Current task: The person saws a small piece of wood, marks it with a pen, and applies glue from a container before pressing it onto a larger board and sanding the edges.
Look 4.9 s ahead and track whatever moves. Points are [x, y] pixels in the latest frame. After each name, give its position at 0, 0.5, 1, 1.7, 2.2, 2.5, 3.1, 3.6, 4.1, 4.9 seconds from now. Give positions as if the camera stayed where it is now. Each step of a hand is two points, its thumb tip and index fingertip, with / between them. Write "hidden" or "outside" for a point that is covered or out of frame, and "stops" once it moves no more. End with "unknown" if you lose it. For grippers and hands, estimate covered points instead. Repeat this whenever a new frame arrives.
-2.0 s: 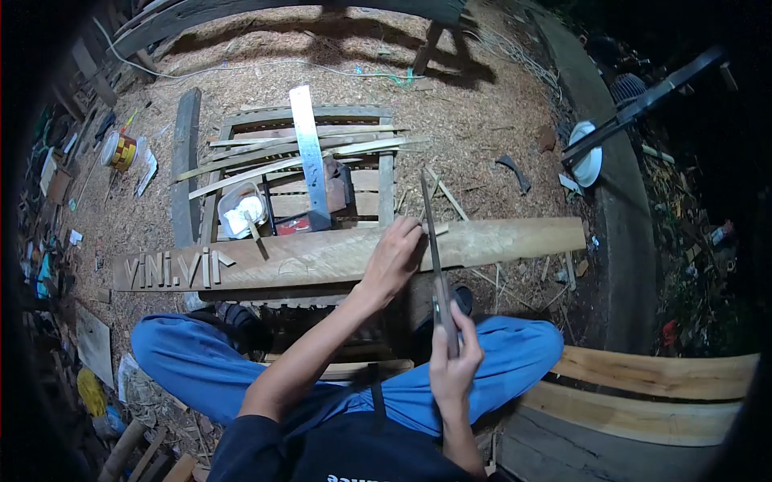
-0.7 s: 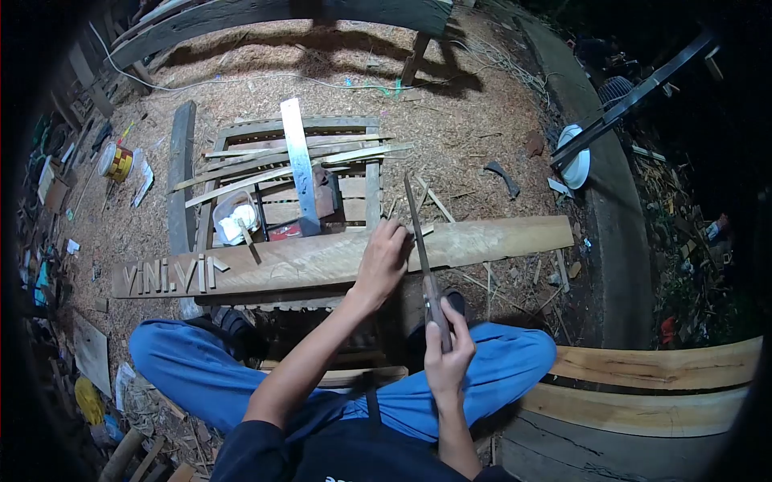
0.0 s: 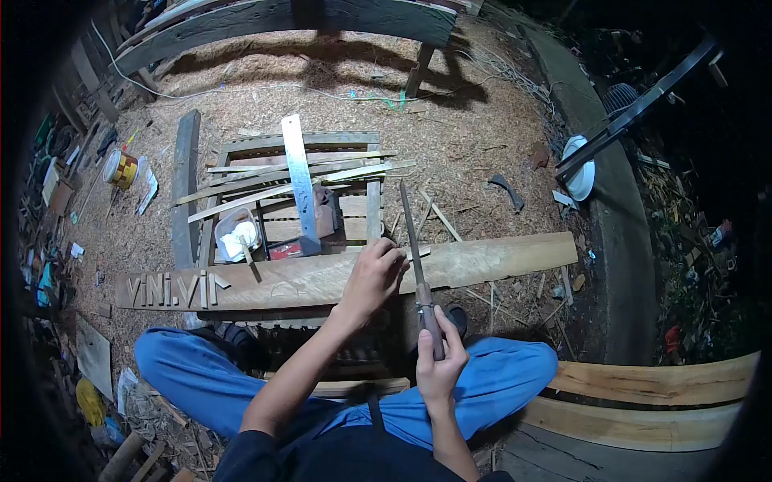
hand saw with wooden handle: [420, 280] [417, 267] [414, 275] [417, 252] [414, 256] [432, 292] [414, 250] [418, 292] [419, 262] [413, 276]
right hand: [423, 329]/[437, 307] [419, 321]/[433, 299] [418, 330]/[431, 307] [423, 302]/[432, 283] [416, 302]/[427, 282] [438, 350]/[446, 329] [421, 294]/[428, 278] [431, 339]/[438, 318] [427, 308]/[435, 289] [420, 319]/[430, 299]

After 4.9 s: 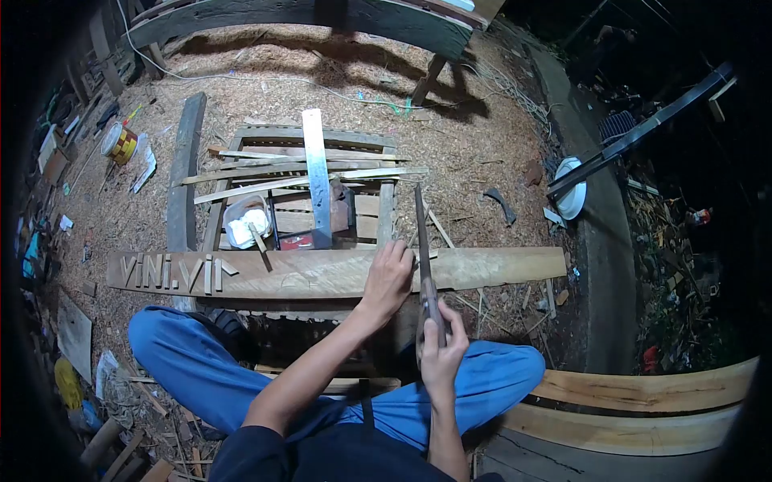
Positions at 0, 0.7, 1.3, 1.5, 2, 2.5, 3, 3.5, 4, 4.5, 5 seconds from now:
hand saw with wooden handle: [426, 275] [434, 264] [423, 256] [426, 280] [426, 288] [427, 283] [381, 255] [401, 247] [450, 246] [452, 254] [434, 259]
small thin wood strip: [417, 257] [416, 256] [416, 256] [416, 258] [415, 256] [413, 248] [350, 221] [354, 232] [395, 236] [419, 246] [423, 256]
left hand: [410, 264]/[408, 257] [416, 264]/[410, 257] [410, 263]/[406, 259] [411, 261]/[406, 256] [411, 263]/[406, 257] [410, 251]/[406, 244] [347, 227]/[347, 216] [342, 242]/[340, 231] [387, 249]/[388, 235] [408, 261]/[406, 241] [416, 268]/[418, 253]
right hand: [430, 316]/[440, 297] [443, 314]/[448, 298] [432, 292]/[437, 280] [433, 316]/[437, 303] [432, 343]/[438, 327] [440, 336]/[445, 319] [415, 316]/[415, 293] [428, 315]/[429, 290] [462, 326]/[465, 297] [458, 321]/[465, 299] [441, 310]/[448, 291]

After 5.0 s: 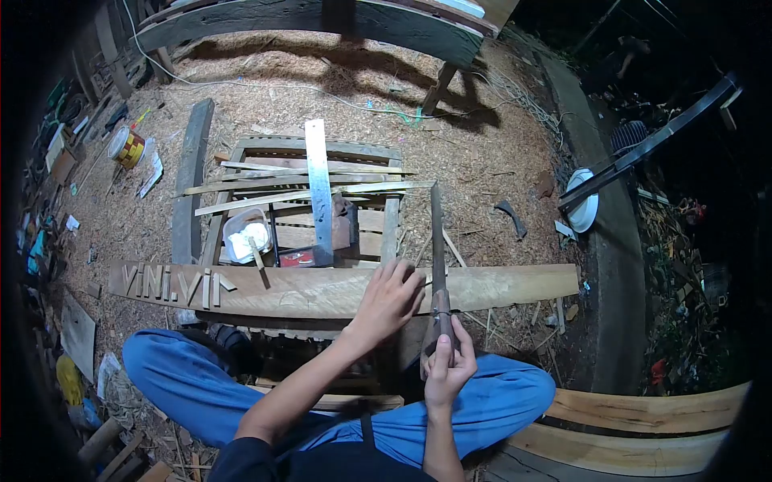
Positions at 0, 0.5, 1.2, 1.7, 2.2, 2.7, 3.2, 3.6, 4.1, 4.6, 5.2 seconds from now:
hand saw with wooden handle: [439, 281] [438, 282] [436, 283] [437, 310] [460, 281] [436, 269] [436, 284] [437, 309] [413, 291] [439, 275] [422, 274]
small thin wood strip: [427, 276] [428, 277] [428, 279] [428, 276] [433, 275] [425, 275] [428, 278] [427, 278] [390, 258] [419, 277] [414, 272]
left hand: [420, 289]/[422, 273] [422, 284]/[421, 275] [423, 283]/[418, 278] [422, 283]/[419, 278] [427, 281]/[423, 274] [422, 284]/[421, 276] [418, 286]/[420, 277] [419, 284]/[418, 278] [391, 263]/[389, 254] [415, 280]/[411, 271] [411, 281]/[409, 271]
right hand: [444, 334]/[453, 314] [445, 326]/[449, 311] [442, 327]/[443, 316] [441, 359]/[450, 343] [468, 331]/[471, 314] [448, 309]/[448, 296] [445, 325]/[446, 311] [443, 362]/[450, 347] [432, 355]/[436, 335] [447, 332]/[454, 314] [432, 317]/[438, 302]

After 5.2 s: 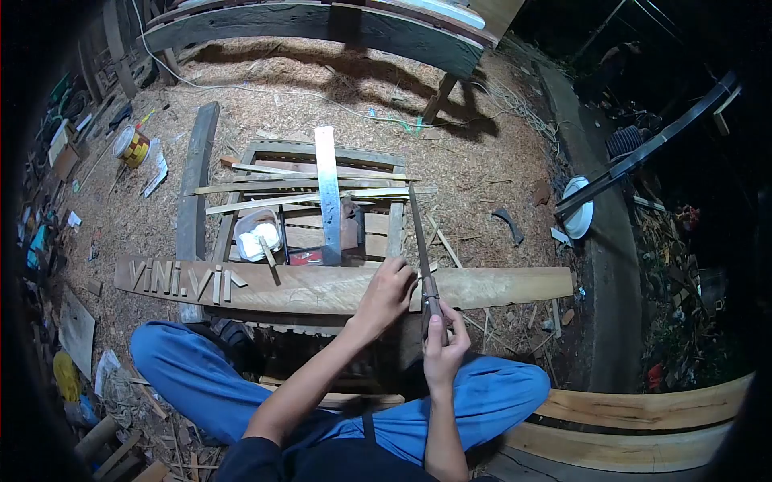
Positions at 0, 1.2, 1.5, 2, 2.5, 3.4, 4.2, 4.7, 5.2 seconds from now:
hand saw with wooden handle: [426, 272] [428, 270] [428, 284] [430, 310] [430, 307] [444, 276] [425, 272] [429, 298] [461, 289]
right hand: [435, 313]/[440, 299] [436, 310]/[438, 299] [434, 328]/[438, 315] [436, 361]/[440, 346] [437, 361]/[444, 346] [450, 330]/[455, 313] [433, 315]/[439, 301] [435, 345]/[437, 334] [468, 354]/[474, 335]

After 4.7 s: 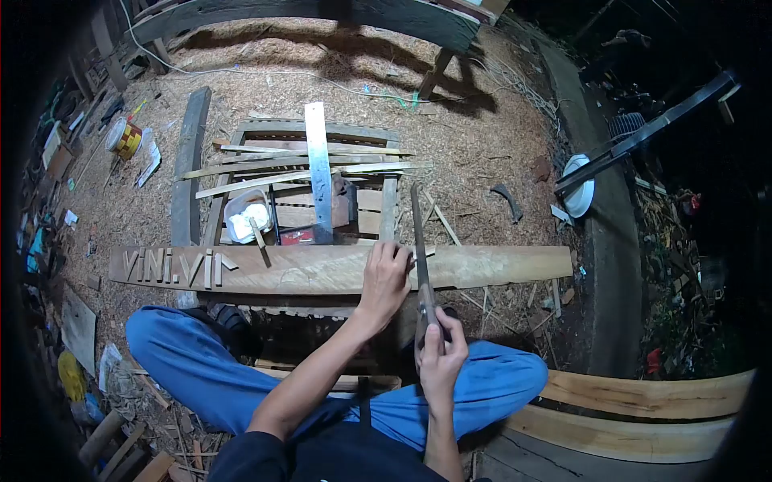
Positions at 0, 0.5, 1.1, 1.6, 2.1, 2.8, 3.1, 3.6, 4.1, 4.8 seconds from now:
hand saw with wooden handle: [423, 276] [457, 267] [418, 252] [415, 254] [417, 259] [435, 265] [407, 243] [347, 167] [323, 178] [295, 199]
small thin wood strip: [415, 255] [415, 251] [408, 251] [408, 254] [409, 258] [410, 258] [373, 243] [341, 237] [345, 252] [336, 258]
left hand: [408, 262]/[407, 252] [409, 258]/[407, 249] [406, 260]/[405, 252] [404, 263]/[403, 254] [402, 263]/[403, 253] [400, 261]/[401, 252] [357, 251]/[357, 237] [317, 241]/[318, 227] [329, 263]/[327, 243] [326, 271]/[322, 247]
right hand: [430, 325]/[432, 313] [464, 336]/[470, 315] [427, 300]/[431, 286] [426, 299]/[431, 286] [422, 302]/[428, 288] [450, 333]/[452, 311] [421, 299]/[425, 279] [352, 241]/[351, 208] [354, 257]/[353, 246] [351, 251]/[342, 259]

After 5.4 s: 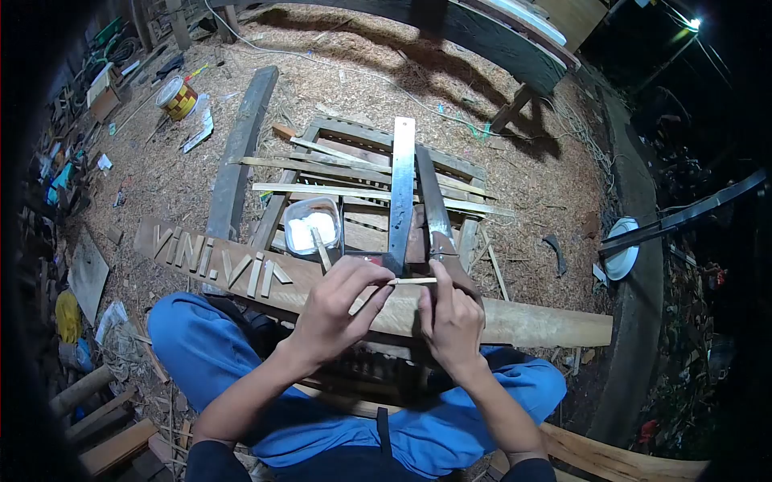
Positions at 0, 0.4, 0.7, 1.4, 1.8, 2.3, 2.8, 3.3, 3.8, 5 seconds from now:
small thin wood strip: [410, 281] [416, 296] [413, 301] [405, 300] [413, 307] [419, 324] [411, 316] [411, 326] [405, 326] [297, 275]
left hand: [385, 286]/[385, 271] [388, 298]/[397, 282] [394, 311]/[402, 296] [383, 310]/[392, 295] [389, 314]/[407, 296] [391, 325]/[409, 303] [404, 325]/[397, 305] [407, 330]/[401, 314] [401, 335]/[398, 315] [323, 283]/[288, 261]
right hand: [426, 289]/[435, 259] [426, 307]/[440, 272] [424, 306]/[422, 287] [414, 302]/[412, 297] [427, 310]/[422, 300] [435, 318]/[428, 310] [431, 313]/[424, 301] [433, 312]/[423, 306] [424, 316]/[422, 311] [353, 260]/[362, 252]

